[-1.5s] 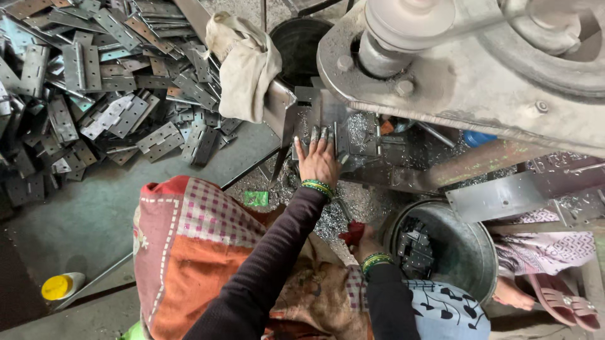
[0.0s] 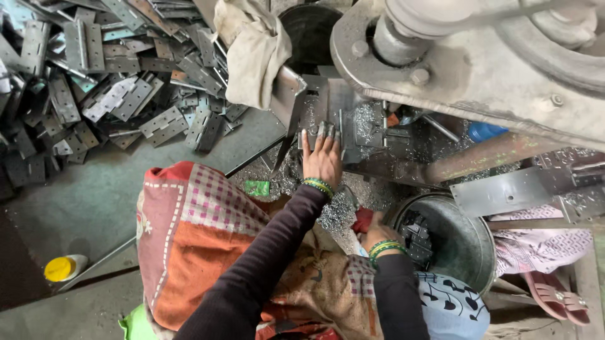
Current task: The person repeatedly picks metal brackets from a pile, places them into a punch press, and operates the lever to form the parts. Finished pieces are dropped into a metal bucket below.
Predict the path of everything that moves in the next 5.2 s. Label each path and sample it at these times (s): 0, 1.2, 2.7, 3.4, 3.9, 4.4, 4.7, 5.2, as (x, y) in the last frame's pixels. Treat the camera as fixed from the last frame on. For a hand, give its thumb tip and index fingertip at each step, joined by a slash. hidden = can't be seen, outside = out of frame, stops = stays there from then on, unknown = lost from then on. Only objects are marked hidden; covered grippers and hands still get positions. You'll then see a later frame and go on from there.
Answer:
steel hinge: (336, 135) (337, 114) hidden hidden hidden hidden hidden hidden
dark steel hinge: (203, 130) (203, 130) (195, 120) (212, 126) (339, 148) (337, 140) (336, 129) (336, 124)
left hand: (334, 157)/(334, 131) (330, 141)/(335, 119) (200, 116)/(192, 109) (232, 140)/(222, 127) (322, 155)/(331, 147) (338, 153)/(334, 132) (343, 143)/(335, 122) (342, 146)/(336, 125)
right hand: (362, 237)/(381, 217) (366, 233)/(384, 214) (357, 235)/(375, 218) (353, 235)/(369, 217) (351, 234)/(368, 218) (359, 226)/(384, 209) (353, 232)/(367, 213) (359, 228)/(376, 216)

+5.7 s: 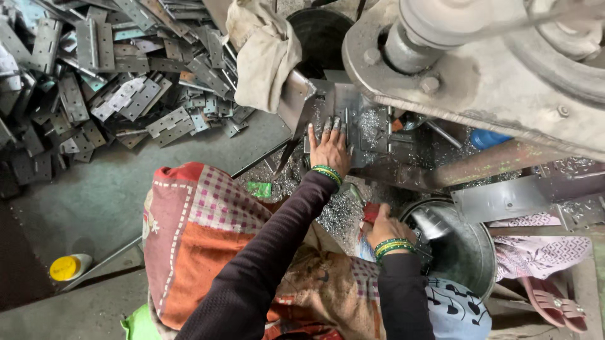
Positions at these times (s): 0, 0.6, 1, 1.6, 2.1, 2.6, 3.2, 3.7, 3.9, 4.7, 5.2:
crank lever with red cloth grip: (366, 207) (365, 212) (355, 219) (354, 222) (355, 218) (352, 216) (364, 209) (356, 217) (365, 209) (354, 220) (363, 213)
dark steel hinge: (341, 127) (342, 121) (341, 115) (342, 107) (341, 156) (342, 111) (338, 137) (340, 134) (340, 136) (342, 126) (342, 117)
left hand: (348, 151)/(340, 130) (334, 143)/(341, 119) (336, 134)/(340, 119) (342, 127)/(341, 109) (338, 173)/(338, 148) (348, 142)/(337, 131) (348, 155)/(338, 132) (338, 157)/(337, 141) (337, 158)/(337, 143) (338, 148)/(339, 133) (336, 139)/(340, 123)
right hand: (366, 229)/(385, 215) (365, 233)/(383, 216) (355, 233)/(370, 217) (355, 237)/(368, 218) (354, 239)/(374, 216) (350, 236)/(367, 217) (361, 231)/(383, 213) (354, 234)/(371, 214) (364, 232)/(383, 215) (356, 235)/(374, 218) (362, 235)/(379, 220)

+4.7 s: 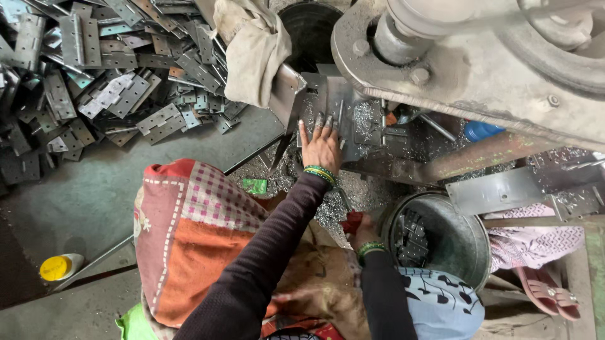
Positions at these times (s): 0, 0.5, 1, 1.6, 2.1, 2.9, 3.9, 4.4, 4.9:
crank lever with red cloth grip: (350, 215) (358, 208) (360, 206) (356, 212) (350, 203) (348, 206) (350, 212) (354, 213) (360, 205)
dark steel hinge: (336, 121) (336, 112) (335, 107) (338, 100) hidden hidden hidden hidden hidden
grey steel hinge: (161, 124) (161, 124) (161, 124) (161, 124) (161, 124) (150, 117) (341, 138) (335, 128) (334, 131)
left hand: (332, 143)/(333, 127) (329, 134)/(333, 118) (331, 138)/(333, 119) (330, 138)/(334, 121) (298, 147)/(304, 135) (173, 116)/(169, 111) (343, 155)/(331, 134) (341, 150)/(332, 127) (333, 156)/(331, 135)

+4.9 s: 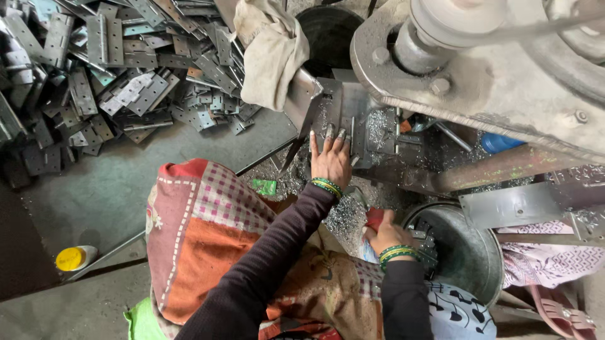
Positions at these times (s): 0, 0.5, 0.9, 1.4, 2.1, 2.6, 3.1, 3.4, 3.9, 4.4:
crank lever with red cloth grip: (370, 212) (370, 212) (361, 221) (361, 221) (359, 223) (362, 219) (357, 215) (357, 219) (369, 208) (369, 212)
grey steel hinge: (347, 137) (348, 133) (350, 125) (350, 115) (350, 106) (355, 148) (358, 157) (344, 142) (348, 137) (348, 132)
left hand: (344, 162)/(344, 140) (345, 153)/(347, 133) (343, 148)/(348, 129) (343, 135)/(348, 118) (341, 127)/(351, 103) (352, 176)/(345, 148) (353, 158)/(357, 149) (365, 176)/(359, 161) (351, 158)/(346, 137) (346, 155)/(345, 135)
right hand: (368, 232)/(387, 220) (373, 239)/(391, 219) (361, 243)/(378, 223) (362, 237)/(377, 222) (363, 234)/(372, 218) (363, 241)/(379, 222) (356, 240)/(371, 226) (358, 241)/(374, 223) (368, 232)/(388, 218) (370, 237)/(389, 217)

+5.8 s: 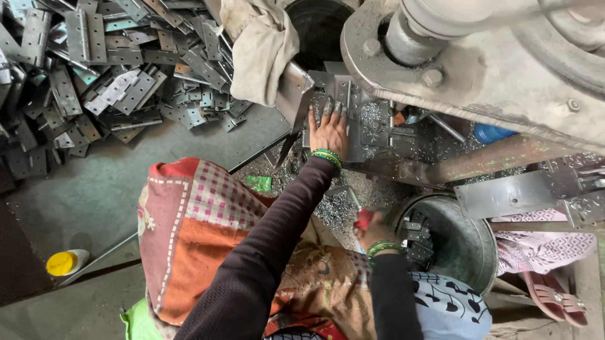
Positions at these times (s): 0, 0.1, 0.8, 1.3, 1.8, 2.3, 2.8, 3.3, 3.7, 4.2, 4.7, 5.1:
dark steel hinge: hidden hidden hidden hidden (234, 77) (244, 125) (247, 121) (310, 141) (346, 144) (344, 136) stops
left hand: (345, 127)/(343, 107) (344, 129)/(342, 109) (339, 146)/(338, 127) (234, 88)/(239, 77) (253, 91)/(257, 81) (243, 123)/(247, 118) (236, 127)/(239, 116) (312, 151)/(302, 139) (343, 148)/(329, 126) (352, 158)/(338, 129) (348, 151)/(341, 125) (341, 153)/(340, 126)
right hand: (360, 228)/(375, 219) (352, 229)/(367, 220) (357, 233)/(374, 218) (359, 235)/(376, 217) (359, 237)/(376, 217) (352, 231)/(371, 217) (352, 230)/(369, 216) (351, 232)/(369, 218) (351, 232)/(369, 218) (363, 228)/(386, 213) (357, 231)/(377, 213) (357, 237)/(374, 221)

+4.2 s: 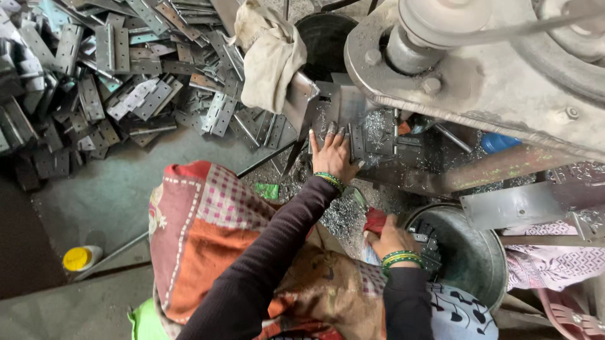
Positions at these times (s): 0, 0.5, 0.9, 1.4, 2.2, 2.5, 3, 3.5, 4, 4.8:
crank lever with red cloth grip: (370, 212) (363, 222) (363, 224) (366, 222) (363, 224) (372, 216) (369, 219) (363, 224) stops
dark steel hinge: (350, 144) (350, 137) (349, 140) (349, 138) (350, 128) (351, 120) (350, 116) (352, 109) (348, 160) (350, 143)
left hand: (357, 165)/(343, 137) (353, 158)/(347, 133) (346, 160)/(345, 134) (350, 159)/(345, 136) (348, 146)/(348, 129) (343, 141)/(348, 120) (344, 133)/(349, 113) (352, 123)/(350, 105) (344, 175)/(341, 157) (358, 168)/(357, 145)
right hand: (368, 235)/(391, 221) (362, 239)/(382, 222) (363, 245)/(379, 230) (364, 239)/(382, 226) (361, 238)/(375, 225) (372, 240)/(391, 224) (367, 240)/(385, 226) (366, 242)/(378, 226) stops

